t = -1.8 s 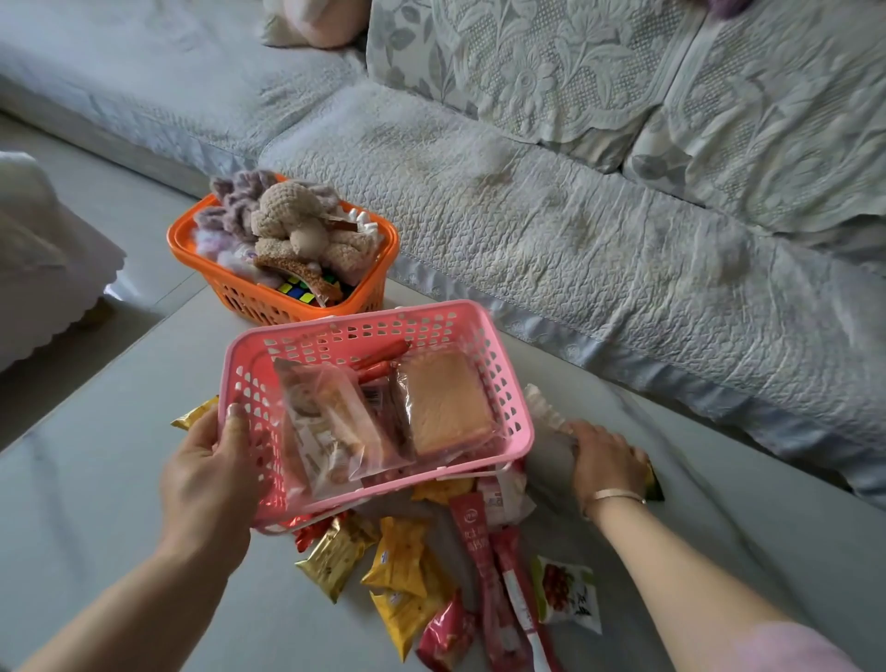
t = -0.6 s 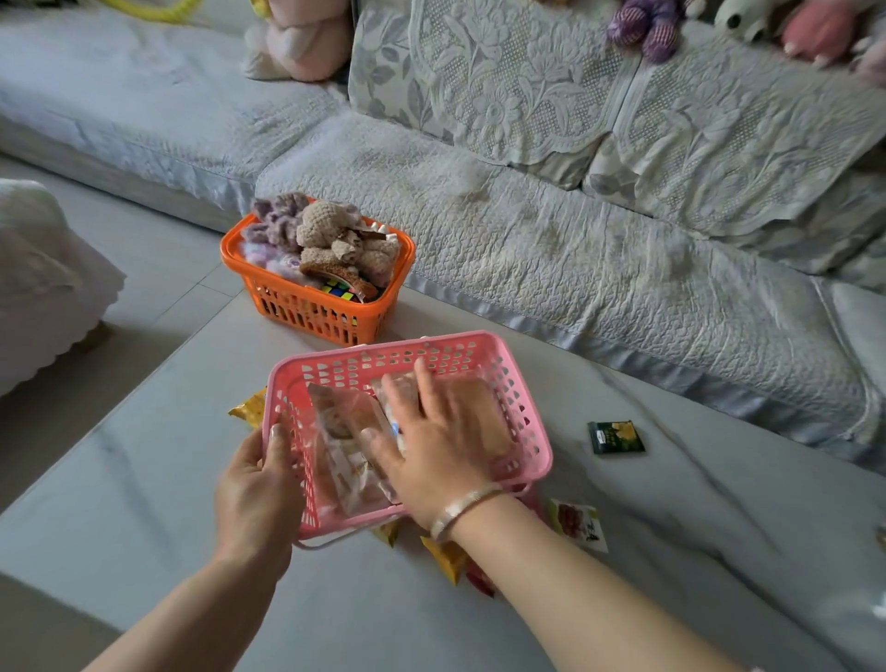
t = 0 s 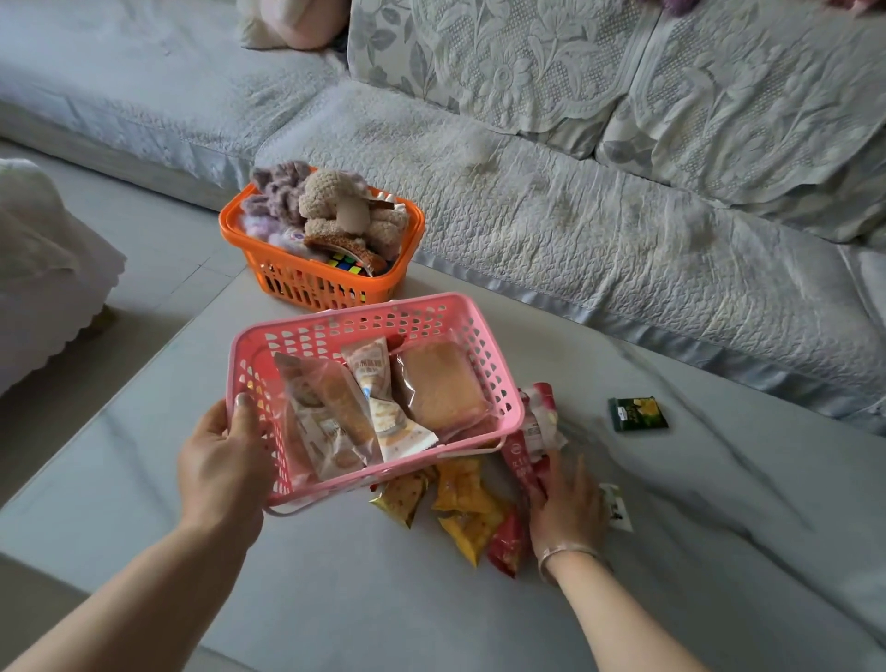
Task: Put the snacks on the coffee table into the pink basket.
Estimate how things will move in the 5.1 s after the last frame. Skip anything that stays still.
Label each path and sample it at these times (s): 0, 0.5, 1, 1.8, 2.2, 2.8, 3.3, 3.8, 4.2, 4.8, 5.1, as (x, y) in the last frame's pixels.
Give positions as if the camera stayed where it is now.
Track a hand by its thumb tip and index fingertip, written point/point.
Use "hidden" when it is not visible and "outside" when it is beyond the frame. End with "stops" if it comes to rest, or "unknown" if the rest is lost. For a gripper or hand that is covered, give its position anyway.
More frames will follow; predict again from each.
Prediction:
pink plastic basket: (371, 398) (373, 409) (382, 416) (434, 427) (410, 427) (380, 421) (376, 422) (384, 417) (389, 415) (401, 400) (402, 403)
red and white stick packet: (543, 474) (548, 479) (568, 477) (440, 389) (411, 399) stops
long pink snack packet: (522, 467) (522, 467) (522, 467) (522, 467) (522, 467) (509, 493) (585, 455) (420, 381) (419, 373) (458, 377) (458, 377)
white and crimson snack pouch: (540, 418) (540, 418) (540, 418) (540, 418) (540, 418) (540, 418) (540, 418) (540, 418) (540, 418) (541, 399) (553, 402)
left hand: (248, 385)/(271, 396) (250, 397)/(274, 407) (259, 402)/(278, 406) (305, 403)/(322, 396) (294, 416)/(315, 411) (250, 409)/(269, 414) (252, 416)/(270, 418) (279, 434)/(295, 405) (292, 457)/(261, 374) (289, 429)/(271, 365) (289, 428)/(271, 366)
right hand: (533, 479)/(556, 447) (532, 520)/(536, 481) (566, 484)/(569, 450) (438, 406)/(447, 353) (503, 361)/(488, 326) (510, 501)/(508, 453) (586, 476)/(589, 435) (413, 402)/(421, 362) (395, 403)/(408, 354) (514, 422)/(517, 396) (553, 418)/(544, 389)

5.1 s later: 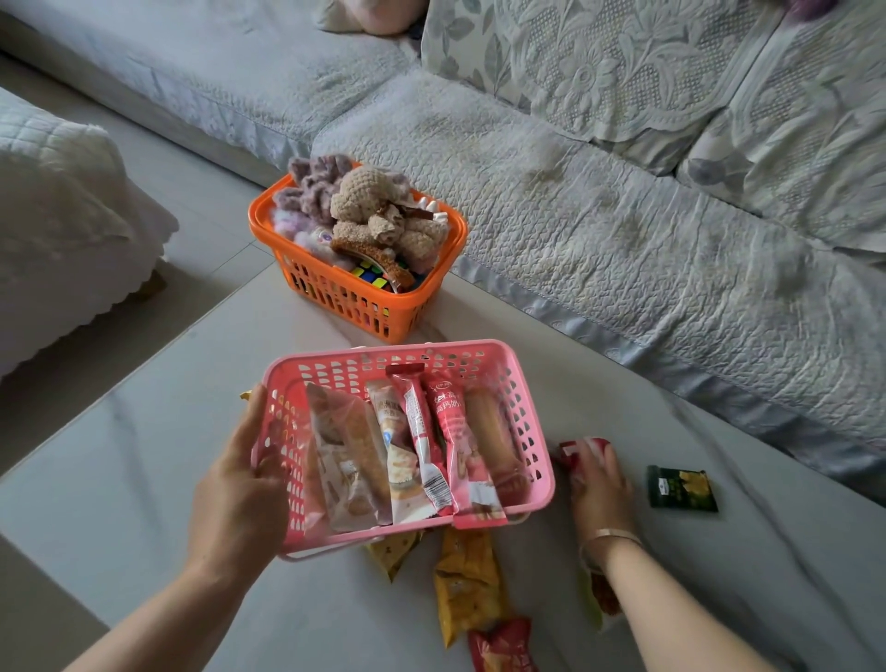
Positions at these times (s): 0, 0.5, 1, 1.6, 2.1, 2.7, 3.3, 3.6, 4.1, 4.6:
pink plastic basket: (404, 443) (404, 447) (402, 449) (399, 444) (400, 445) (400, 446) (494, 405) (506, 405) (505, 406) (464, 431)
white and crimson snack pouch: (583, 459) (529, 377) (464, 395) (351, 458) stops
white and green peanut packet: (599, 596) (599, 596) (599, 596) (604, 585) (647, 499) (469, 470) (392, 511) stops
dark green snack packet: (681, 489) (681, 489) (681, 489) (681, 489) (681, 489) (681, 489) (681, 489) (661, 480) (687, 466) (508, 349)
left hand: (275, 455)/(267, 383) (288, 455)/(269, 381) (302, 439)/(277, 374) (297, 453)/(275, 379) (306, 466)/(279, 379) (295, 448)/(276, 372) (365, 401)/(356, 340) (399, 383)/(390, 333) (399, 391)/(387, 338) (342, 415)/(339, 350)
right hand: (579, 476)/(575, 440) (522, 400)/(530, 328) (428, 424)/(468, 365) (574, 570)/(601, 531) (632, 514)/(639, 473) (441, 478)/(477, 422) (692, 423)/(723, 401) (635, 467)/(679, 442) (685, 472)/(695, 462) (487, 377)/(489, 321)

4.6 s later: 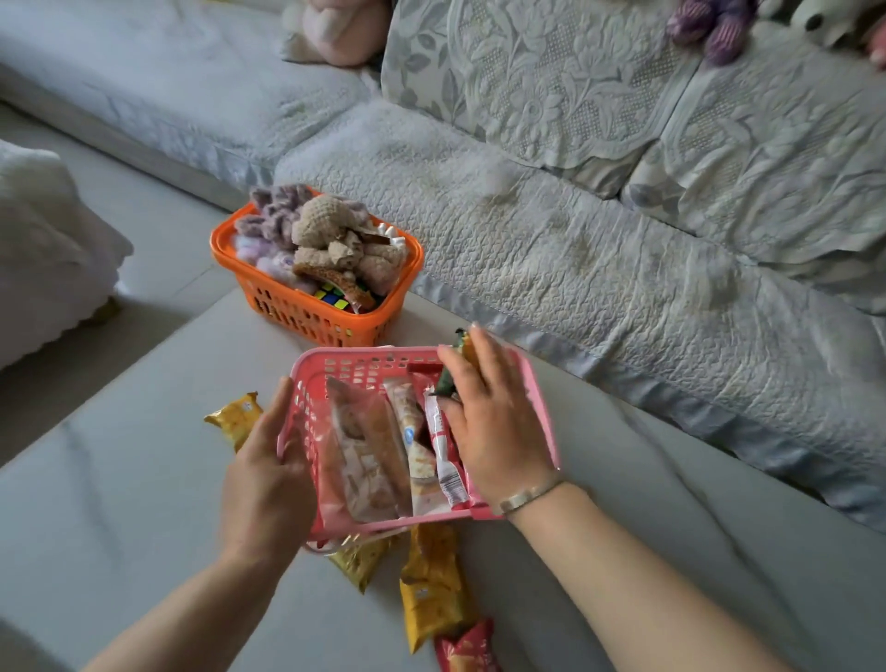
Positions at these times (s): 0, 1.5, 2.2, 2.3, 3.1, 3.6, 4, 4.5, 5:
pink plastic basket: (419, 441) (224, 534) (212, 571) (206, 576) (209, 562) (220, 540) (230, 550) (236, 550) (228, 556)
dark green snack packet: (457, 363) (228, 509) stops
yellow snack packet: hidden (436, 530) (486, 482) (417, 491) (221, 567) stops
yellow snack packet: (435, 608) (435, 608) (435, 608) (437, 604) (449, 579) (455, 566) (400, 501) (144, 530) (172, 512)
left hand: (303, 432)/(298, 369) (48, 567)/(13, 507) (20, 629)/outside (23, 638)/outside (20, 608)/outside (39, 587)/outside (56, 596)/(24, 528) (59, 601)/(28, 543) (54, 608)/(10, 542)
right hand: (439, 389)/(440, 338) (401, 564)/(420, 509) (457, 548)/(472, 483) (377, 578)/(385, 501) (364, 593)/(397, 523) (450, 585)/(449, 537) (375, 526)/(399, 461) (102, 564)/(163, 467) (374, 557)/(414, 492)

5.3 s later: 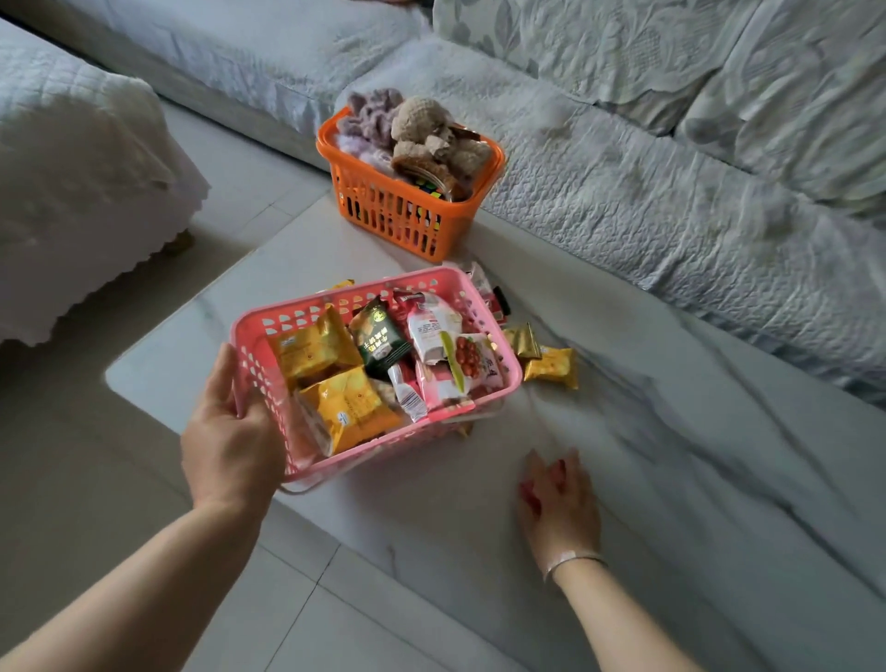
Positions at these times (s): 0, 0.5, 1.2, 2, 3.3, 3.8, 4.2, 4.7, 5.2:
pink plastic basket: (374, 371) (382, 370) (372, 365) (408, 331) (410, 333) (405, 324) (386, 324) stops
crimson snack packet: (548, 482) (578, 395) (286, 428) (300, 357) stops
yellow snack packet: (551, 367) (551, 367) (551, 367) (548, 356) (299, 309) (297, 291) stops
gold foil snack packet: (521, 342) (521, 342) (521, 342) hidden hidden hidden hidden (531, 340) (441, 265)
left hand: (258, 380)/(222, 336) (261, 381)/(222, 340) (232, 361)/(225, 334) (284, 311)/(279, 293) (286, 328)/(284, 306) (283, 305)/(282, 292) (266, 306)/(260, 292) (267, 307)/(258, 293) (274, 298)/(269, 289)
right hand: (518, 493)/(527, 464) (562, 411)/(567, 364) (273, 441)/(285, 408) (525, 347)/(559, 327) (314, 343)/(282, 281) (412, 251)/(390, 185) (520, 329)/(537, 293) (526, 353)/(530, 339) (436, 297)/(429, 242)

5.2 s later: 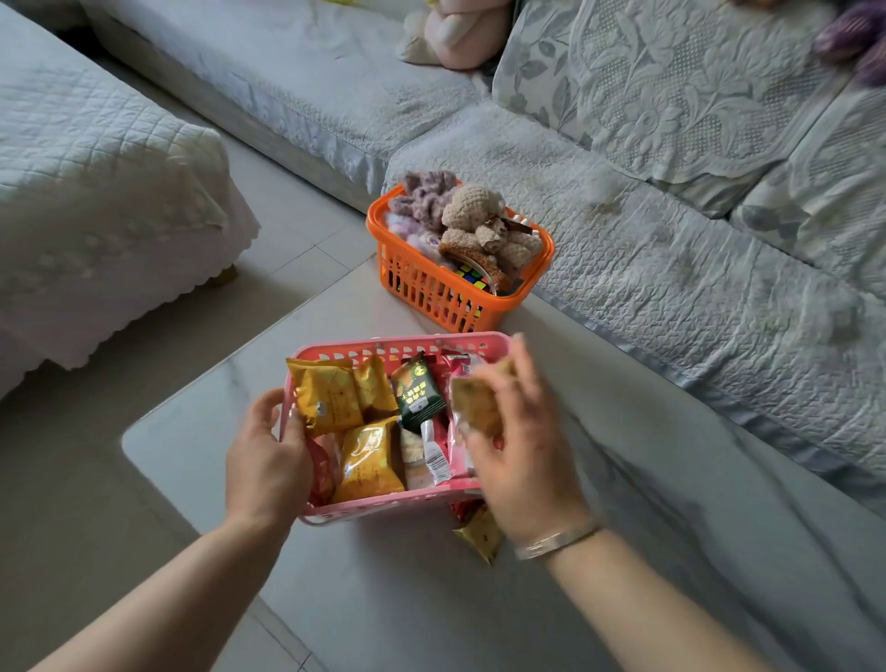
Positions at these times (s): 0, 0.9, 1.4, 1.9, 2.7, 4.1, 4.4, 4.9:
pink plastic basket: (413, 424) (432, 422) (410, 424) (381, 430) (366, 442) (376, 363) (360, 377) (339, 413)
gold foil snack packet: (480, 400) (362, 435) stops
gold foil snack packet: (480, 533) (494, 527) (501, 524) (532, 544) (393, 403) (385, 356) stops
white and crimson snack pouch: hidden hidden hidden (517, 394) (517, 394) (508, 350) (537, 372) (459, 321)
left hand: (298, 395)/(295, 379) (313, 400)/(316, 382) (288, 408)/(298, 402) (250, 416)/(258, 406) (215, 431)/(229, 417) (255, 358)/(264, 352) (235, 368)/(244, 357) (201, 391)/(214, 379)
right hand: (470, 421)/(469, 364) (405, 458)/(424, 385) (468, 522)/(540, 494) (521, 560)/(526, 521) (334, 459)/(367, 380) (493, 387)/(513, 356) (524, 390)/(547, 368) (453, 352)/(490, 302)

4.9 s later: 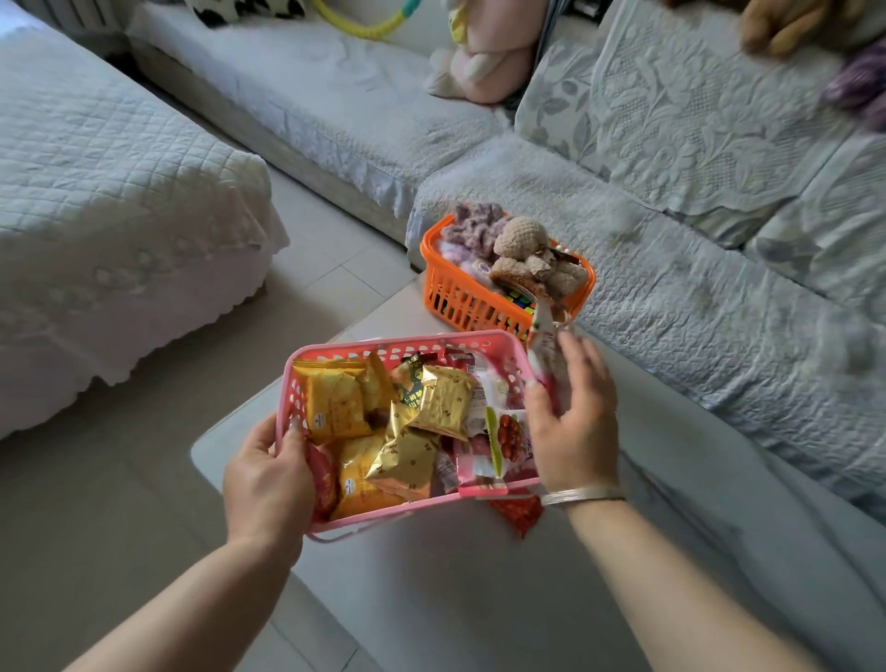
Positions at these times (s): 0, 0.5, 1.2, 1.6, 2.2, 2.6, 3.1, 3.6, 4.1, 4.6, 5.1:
pink plastic basket: (415, 430) (423, 438) (437, 411) (423, 420) (439, 452) (442, 445) (408, 414) (369, 431) (384, 441) (431, 441) (450, 384)
white and crimson snack pouch: (544, 346) (488, 376) (499, 370) stops
shiny red snack packet: (565, 447) (565, 447) (572, 453) (597, 455) (448, 399) (408, 367) stops
shiny red snack packet: (519, 514) (519, 514) (519, 514) (519, 514) (519, 514) (519, 514) (519, 514) (520, 496) (439, 383) (386, 392) (417, 343)
left hand: (295, 405)/(300, 395) (300, 416)/(306, 408) (322, 398)/(323, 391) (305, 405)/(304, 396) (318, 418)/(321, 409) (324, 414)/(329, 405) (289, 403)/(297, 393) (243, 421)/(248, 410) (256, 421)/(262, 409) (310, 412)/(319, 404) (343, 362)/(340, 357)
right hand: (535, 375)/(564, 329) (486, 384)/(507, 346) (549, 459)/(552, 445) (581, 474)/(584, 442) (474, 405)/(429, 370) (487, 408)/(463, 341) (527, 460)/(562, 425) (525, 513)/(520, 469) (441, 405)/(437, 342) (386, 398)/(377, 337) (556, 413)/(582, 377)

